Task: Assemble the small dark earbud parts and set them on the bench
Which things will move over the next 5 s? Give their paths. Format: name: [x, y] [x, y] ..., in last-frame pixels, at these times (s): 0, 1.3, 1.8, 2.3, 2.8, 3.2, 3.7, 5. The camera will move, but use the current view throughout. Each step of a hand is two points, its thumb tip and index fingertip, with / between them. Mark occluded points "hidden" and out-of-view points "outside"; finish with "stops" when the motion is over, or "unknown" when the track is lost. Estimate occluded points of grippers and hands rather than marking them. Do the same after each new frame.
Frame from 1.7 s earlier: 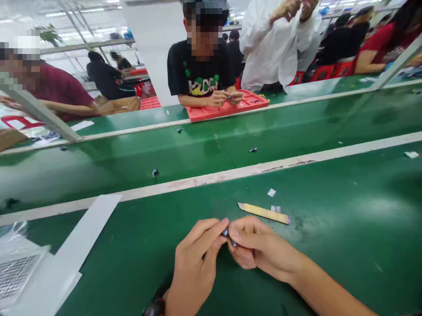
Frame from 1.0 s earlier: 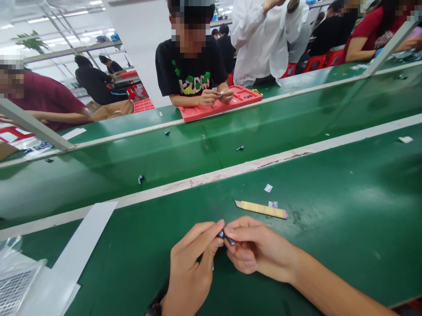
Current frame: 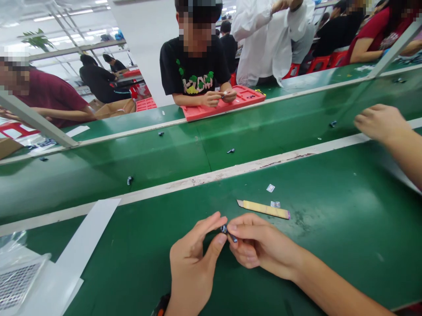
left hand: [223, 234]/[219, 215] [221, 236]/[226, 231] [223, 230]/[223, 232] [221, 234]/[228, 222] [221, 237]/[231, 228] [226, 240]/[231, 226] [220, 235]/[230, 223] [226, 239]/[236, 226]
right hand: [227, 229]/[240, 248] [225, 230]/[237, 256] [224, 236]/[233, 254] [223, 231]/[229, 256] [225, 231]/[235, 255] [226, 229]/[237, 252] [227, 226]/[238, 249] [228, 231]/[241, 254]

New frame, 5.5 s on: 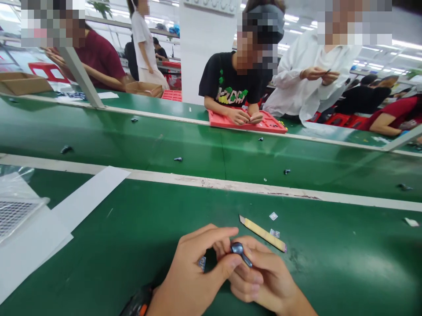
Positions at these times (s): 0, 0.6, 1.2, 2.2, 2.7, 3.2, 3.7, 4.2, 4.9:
dark blue earbud: [240, 252] [239, 255] [236, 252] [233, 248] [232, 244] [228, 234] [232, 239] [236, 243] [238, 241]
left hand: [233, 254]/[243, 237] [231, 254]/[245, 249] [227, 249]/[239, 244] [224, 244]/[244, 240] [230, 247]/[237, 237] [231, 239]/[233, 230] [230, 246]/[232, 223] [234, 251]/[244, 244] [230, 247]/[241, 243]
right hand: [245, 251]/[240, 268] [244, 258]/[241, 276] [239, 250]/[241, 274] [235, 242]/[236, 266] [236, 244]/[241, 268] [230, 239]/[227, 252] [240, 234]/[237, 259] [243, 232]/[240, 256] [241, 227]/[240, 254]

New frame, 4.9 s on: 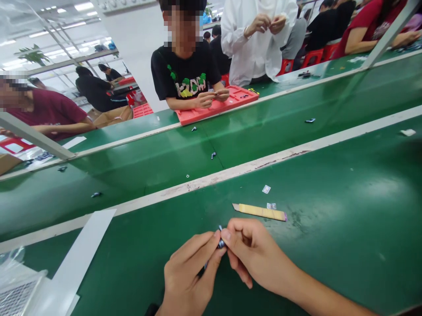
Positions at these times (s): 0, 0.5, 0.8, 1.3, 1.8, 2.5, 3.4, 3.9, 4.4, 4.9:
dark blue earbud: [222, 241] [213, 239] [212, 244] [213, 247] [214, 246] [208, 254] [210, 254] [211, 255] [210, 254] [215, 252]
left hand: [218, 249]/[226, 241] [215, 246]/[222, 235] [218, 248]/[225, 238] [213, 246]/[224, 247] [214, 246]/[219, 241] [205, 260]/[215, 271] [208, 256]/[214, 256] [209, 262]/[216, 251] [209, 255]/[218, 245] [215, 254]/[224, 249]
right hand: [215, 228]/[229, 252] [217, 238]/[212, 229] [223, 243]/[206, 250] [221, 247]/[210, 252] [221, 245]/[213, 254] [224, 255]/[215, 269] [214, 256]/[209, 261] [218, 254]/[213, 257] [219, 253]/[212, 260] [225, 255]/[210, 262]

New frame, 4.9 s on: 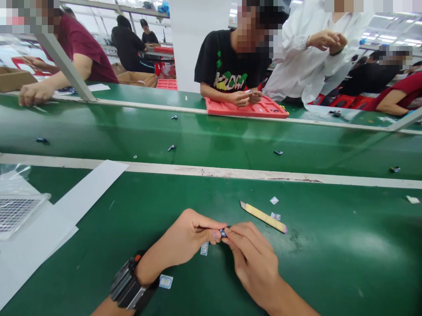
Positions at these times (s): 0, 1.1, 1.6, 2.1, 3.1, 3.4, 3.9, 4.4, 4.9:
dark blue earbud: [224, 233] [215, 231] [219, 236] [223, 231] [231, 228] [232, 223] [231, 224] [230, 220] [227, 219]
left hand: [224, 235]/[231, 234] [212, 234]/[216, 249] [217, 238]/[228, 240] [223, 231]/[231, 233] [229, 228]/[239, 226] [230, 232]/[238, 215] [231, 228]/[237, 219] [234, 230]/[233, 210] [231, 219]/[230, 221]
right hand: [231, 239]/[220, 239] [221, 240]/[213, 251] [230, 244]/[217, 238] [228, 231]/[225, 232] [233, 222]/[235, 244] [232, 228]/[230, 237] [230, 232]/[235, 221] [237, 227]/[235, 228] [231, 233]/[233, 236]

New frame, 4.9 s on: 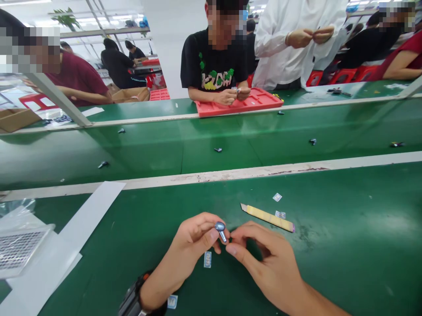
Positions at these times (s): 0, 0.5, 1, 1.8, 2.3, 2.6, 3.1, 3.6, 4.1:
dark blue earbud: [221, 230] [221, 227] [225, 234] [225, 235] [223, 237] [219, 237] [221, 237] [224, 243] [232, 244]
left hand: [225, 230]/[226, 231] [221, 230]/[225, 226] [222, 240]/[231, 231] [227, 246]/[229, 232] [221, 246]/[227, 233] [222, 250]/[229, 235] [227, 244]/[232, 235] [229, 249]/[240, 234] [227, 243]/[244, 241]
right hand: [228, 244]/[231, 247] [232, 234]/[227, 244] [232, 235]/[228, 248] [231, 238]/[224, 249] unknown

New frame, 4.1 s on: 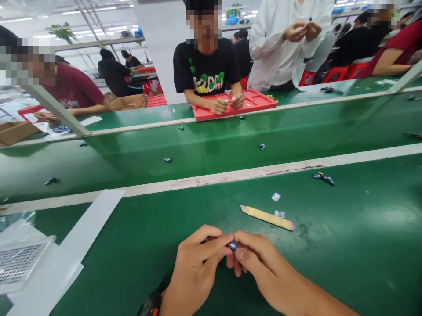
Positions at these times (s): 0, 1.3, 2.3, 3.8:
dark blue earbud: [232, 247] [232, 237] [238, 239] [232, 242]
left hand: [227, 245]/[243, 242] [229, 243]/[240, 232] [232, 250]/[239, 230] [231, 246]/[242, 236]
right hand: [234, 245]/[232, 266] [234, 242]/[243, 267] [234, 245]/[239, 244] [234, 242]/[242, 270]

